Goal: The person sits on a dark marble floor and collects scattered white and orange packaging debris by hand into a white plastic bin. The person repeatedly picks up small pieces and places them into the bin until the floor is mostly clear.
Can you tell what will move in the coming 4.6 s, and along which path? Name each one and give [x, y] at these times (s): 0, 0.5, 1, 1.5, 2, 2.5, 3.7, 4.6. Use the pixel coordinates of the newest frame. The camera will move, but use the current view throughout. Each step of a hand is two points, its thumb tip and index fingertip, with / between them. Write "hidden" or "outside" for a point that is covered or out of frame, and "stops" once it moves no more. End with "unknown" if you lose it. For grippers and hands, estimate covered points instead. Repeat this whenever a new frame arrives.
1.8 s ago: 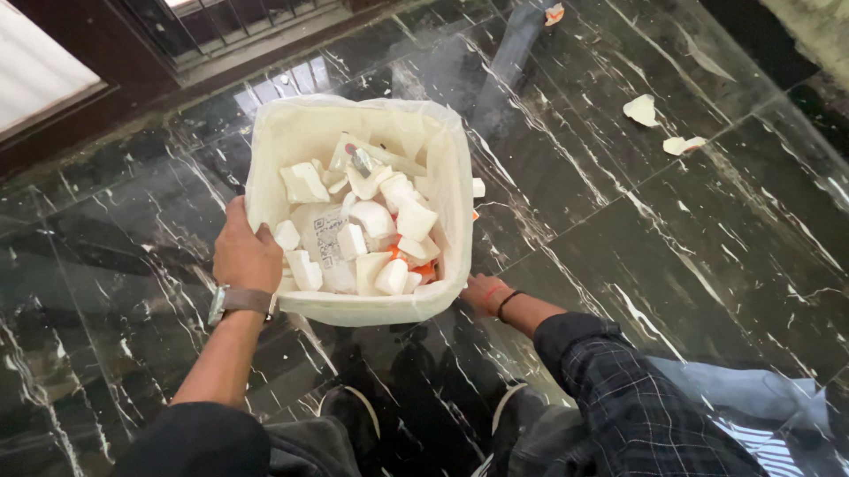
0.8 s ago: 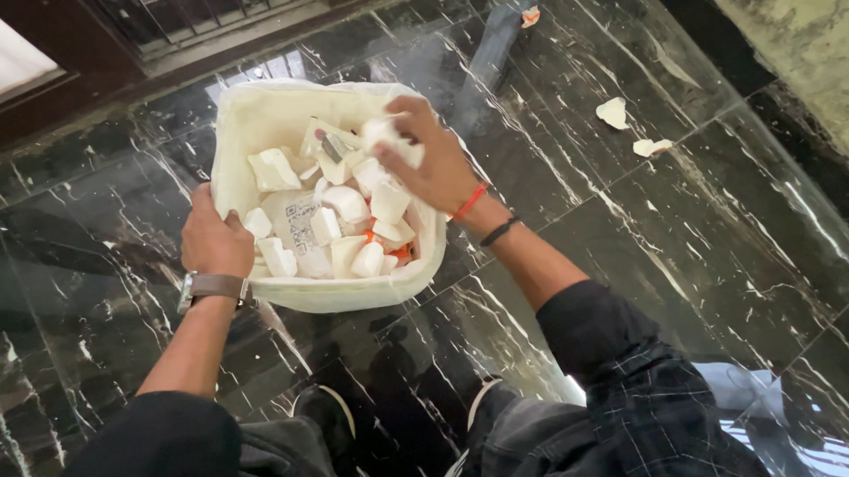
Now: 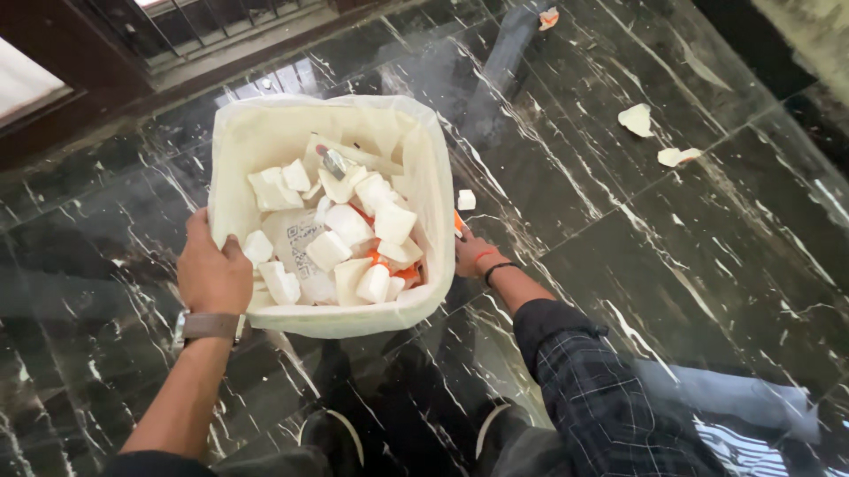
white plastic bin: [332, 219] [334, 218] [334, 219] [334, 219] [334, 223] [331, 221] [352, 223] [349, 236]
translucent white bin liner: [332, 215] [334, 214] [334, 215] [334, 215] [334, 219] [331, 217] [352, 215] [348, 225]
orange packaging scrap: [459, 223] [467, 201] [361, 156] [329, 188] stops
small white foam cube: [466, 199] [466, 199] [466, 199] [466, 199] [461, 200] [467, 259] [340, 246] [340, 246]
left hand: [232, 238]/[211, 208] [235, 239]/[214, 209] [236, 239]/[213, 209] [235, 242]/[213, 212] [239, 241]/[215, 211] [235, 237]/[211, 206] [250, 226]/[233, 203] [264, 249]/[256, 262]
right hand: [451, 266]/[447, 235] [462, 205]/[463, 199] [407, 155]/[409, 140] [466, 193]/[477, 177] [458, 225]/[461, 185] [474, 259]/[469, 245] [463, 201]/[472, 179] [458, 219]/[453, 226]

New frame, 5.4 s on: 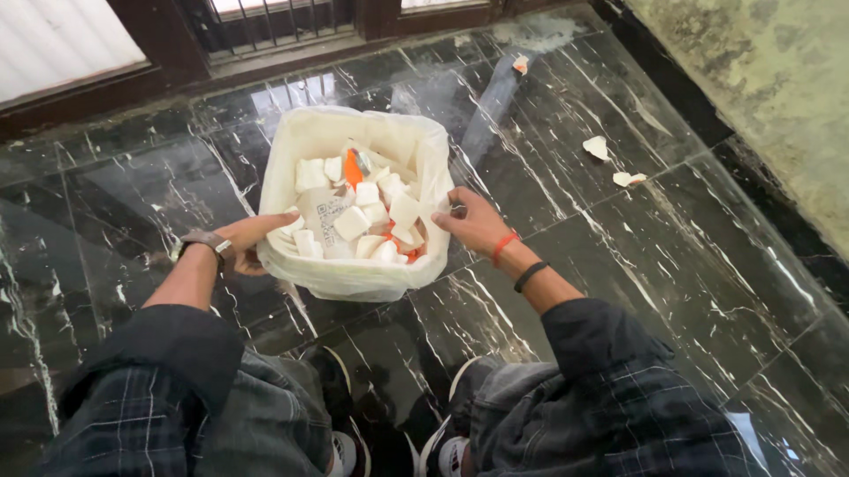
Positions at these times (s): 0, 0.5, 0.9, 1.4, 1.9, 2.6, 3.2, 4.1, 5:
white plastic bin: [356, 209] [355, 213] [353, 213] [351, 210] [356, 210] [359, 209] [357, 208] [363, 213] [358, 226]
left hand: [293, 216]/[290, 240] [281, 207]/[282, 226] [276, 205]/[277, 224] [274, 203]/[263, 224] [278, 205]/[263, 225] [284, 192]/[288, 223] [257, 189]/[275, 217] [265, 191]/[265, 233] [325, 269]/[300, 268]
right hand: [435, 218]/[443, 205] [428, 254]/[439, 207] [420, 278]/[431, 212] [423, 257]/[429, 206] [420, 260]/[426, 222] [425, 272]/[397, 224] [399, 224]/[396, 219] [376, 251]/[386, 235] [394, 234]/[398, 230]

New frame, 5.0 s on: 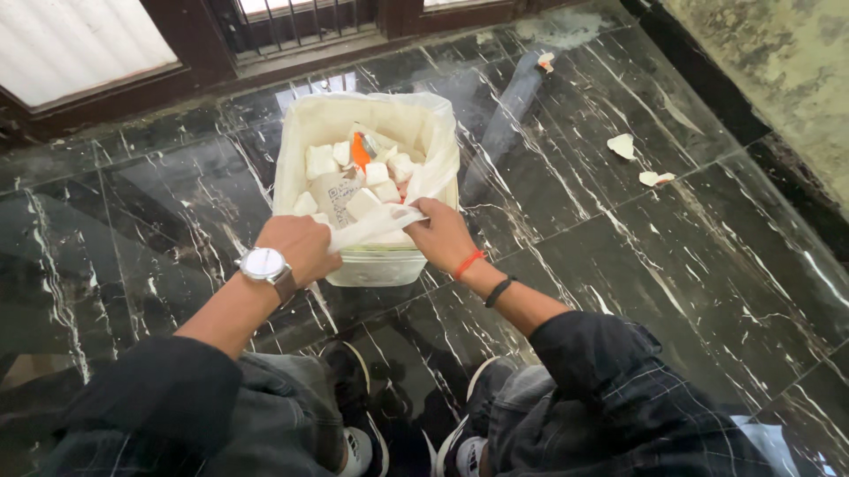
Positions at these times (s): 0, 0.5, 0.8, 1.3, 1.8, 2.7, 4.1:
translucent white bin liner: [369, 175] [361, 166] [355, 168] [342, 167] [345, 164] [359, 184] [376, 177]
left hand: [335, 253]/[312, 251] [278, 201]/[258, 184] [269, 209]/[260, 203] [200, 130]/[216, 169] [240, 156]/[243, 159] [255, 162]/[269, 157] [275, 185]/[270, 137]
right hand: [403, 220]/[408, 216] [378, 225]/[395, 230] [377, 220]/[384, 218] [432, 171]/[430, 174] [442, 169]/[437, 155] [467, 177]/[466, 180] [481, 117]/[468, 88]

